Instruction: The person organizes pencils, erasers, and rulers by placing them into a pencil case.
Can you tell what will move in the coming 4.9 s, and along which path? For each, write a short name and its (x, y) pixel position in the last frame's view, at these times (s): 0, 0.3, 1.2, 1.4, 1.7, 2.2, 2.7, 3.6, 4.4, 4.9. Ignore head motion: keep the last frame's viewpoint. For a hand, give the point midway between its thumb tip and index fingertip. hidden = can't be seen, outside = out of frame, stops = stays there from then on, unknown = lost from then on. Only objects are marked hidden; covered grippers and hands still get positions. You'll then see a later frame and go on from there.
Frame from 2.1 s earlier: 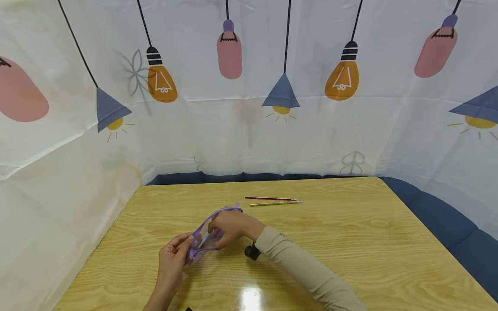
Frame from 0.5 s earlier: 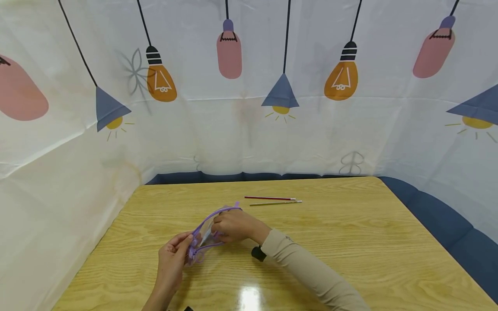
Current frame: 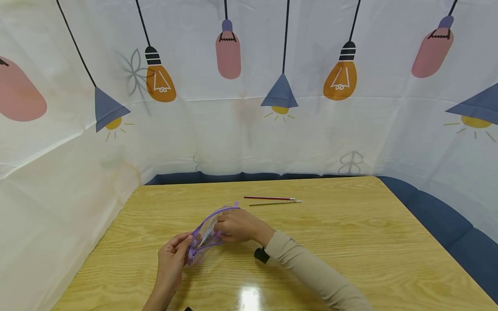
right hand: (218, 237) (219, 237) (224, 231) (227, 229) (232, 224) (242, 215) (252, 203) (265, 199) (266, 204) (266, 205)

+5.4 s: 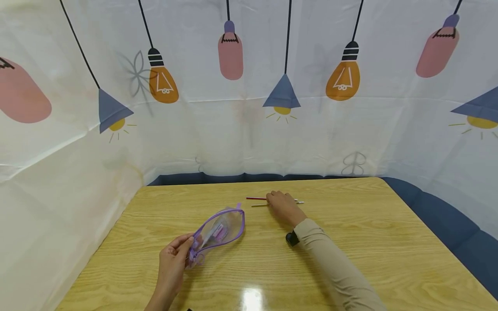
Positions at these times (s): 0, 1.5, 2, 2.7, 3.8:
yellow pencil: (265, 206) (279, 207) (279, 203) stops

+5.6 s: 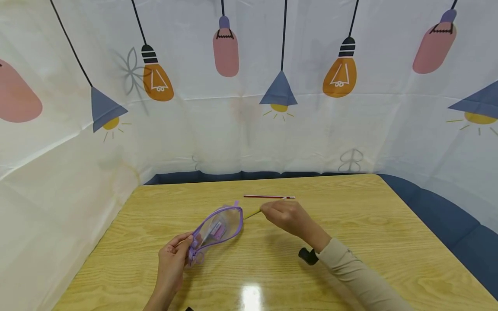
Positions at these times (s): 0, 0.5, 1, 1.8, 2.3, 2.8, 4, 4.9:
yellow pencil: (264, 209) (252, 220) (245, 224) (229, 234) (226, 234) (220, 235) (215, 236) (215, 236)
right hand: (263, 213) (252, 223) (243, 230) (227, 240) (224, 238) (219, 239) (214, 241) (212, 244)

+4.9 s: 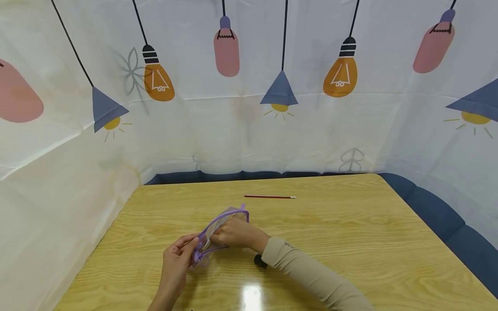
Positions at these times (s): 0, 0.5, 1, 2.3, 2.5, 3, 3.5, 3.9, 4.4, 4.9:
right hand: (215, 243) (217, 242) (219, 242) (229, 233) (230, 231) (237, 224) (243, 217) (248, 210) (255, 202) (261, 197)

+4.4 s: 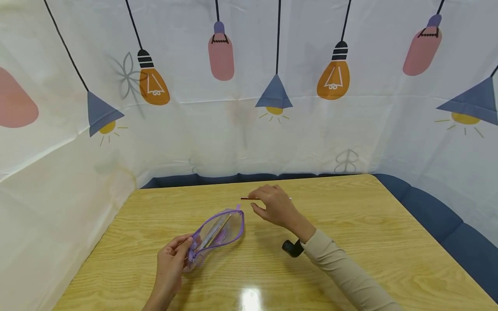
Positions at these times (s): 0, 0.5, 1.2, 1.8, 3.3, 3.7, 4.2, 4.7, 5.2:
dark red pencil: (249, 199) (249, 199) (249, 199) (249, 199) (265, 197) (264, 197) (264, 199) (264, 195) (264, 194)
right hand: (250, 203) (257, 199) (265, 198) stops

